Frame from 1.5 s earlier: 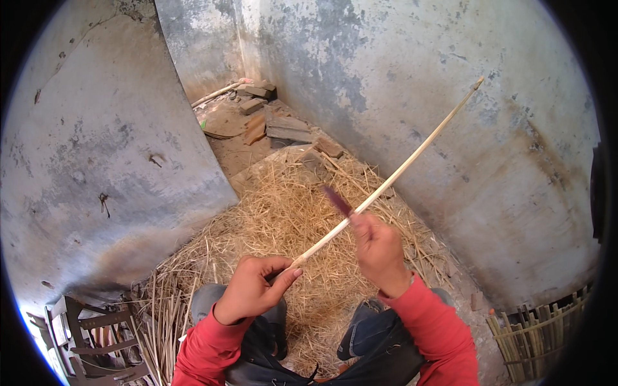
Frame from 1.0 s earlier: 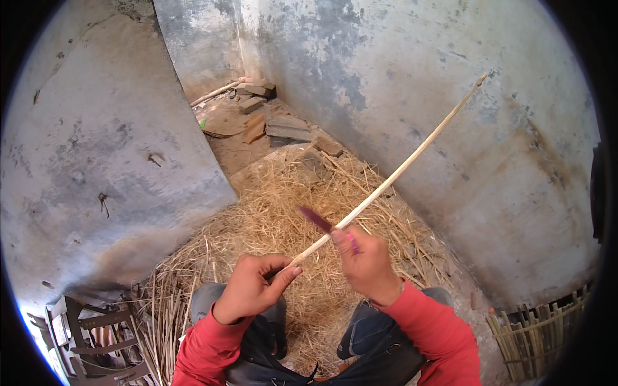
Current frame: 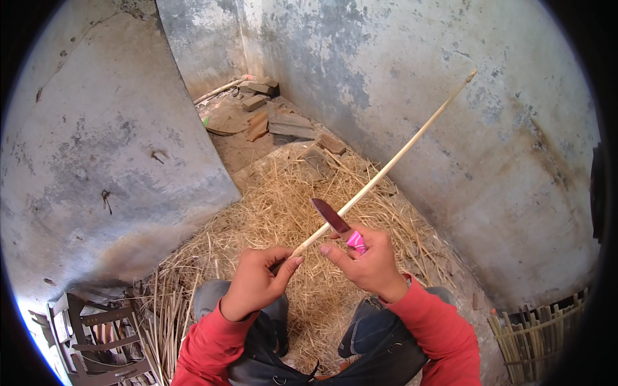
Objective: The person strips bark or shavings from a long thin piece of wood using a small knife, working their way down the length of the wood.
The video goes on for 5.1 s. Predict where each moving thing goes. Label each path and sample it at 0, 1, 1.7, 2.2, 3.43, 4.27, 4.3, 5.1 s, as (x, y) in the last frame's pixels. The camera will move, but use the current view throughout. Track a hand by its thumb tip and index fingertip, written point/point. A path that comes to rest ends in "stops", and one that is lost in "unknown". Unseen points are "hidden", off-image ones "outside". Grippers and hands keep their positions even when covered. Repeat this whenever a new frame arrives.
long thin pale wooden strip: (367, 187) (384, 195) (370, 189) (345, 188) (379, 193) (374, 195) (374, 195) (379, 205)
small knife with pink handle: (341, 226) (389, 180) (336, 228) (336, 239) (409, 174) (348, 215) (349, 213) (421, 161)
left hand: (299, 261)/(297, 261) (302, 266)/(309, 269) (301, 261)/(302, 256) (291, 252)/(292, 244) (299, 267)/(301, 257) (299, 268)/(299, 259) (298, 268)/(299, 259) (303, 272)/(303, 263)
right hand: (326, 247)/(337, 242) (392, 196)/(389, 212) (325, 243)/(323, 240) (320, 260)/(323, 262) (409, 184)/(405, 205) (354, 222)/(361, 238) (358, 217)/(365, 234) (416, 171)/(413, 190)

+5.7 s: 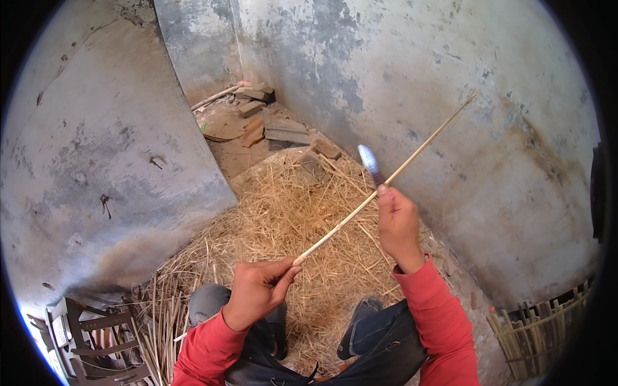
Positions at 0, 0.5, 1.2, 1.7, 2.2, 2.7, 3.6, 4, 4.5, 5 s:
long thin pale wooden strip: (367, 201) (359, 199) (355, 197) (358, 194) (357, 198) (343, 214) (333, 226) (354, 201) (350, 204) (350, 198)
small knife with pink handle: (377, 177) (362, 187) (309, 234) (329, 215) (304, 241) (323, 228) (320, 236) (348, 201) (303, 242) (306, 233)
right hand: (376, 192)/(379, 211) (356, 204)/(361, 221) (322, 235)/(330, 249) (323, 234)/(328, 244) (311, 247)/(319, 262) (310, 243)/(319, 256) (315, 253)/(324, 238) (350, 211)/(355, 227) (314, 240)/(321, 251) (319, 230)/(323, 244)

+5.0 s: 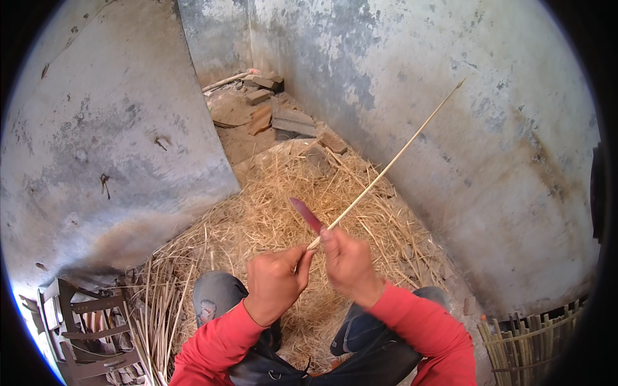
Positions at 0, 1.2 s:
small knife with pink handle: (318, 226) (347, 211)
right hand: (331, 223)/(333, 238) (348, 223)/(350, 231)

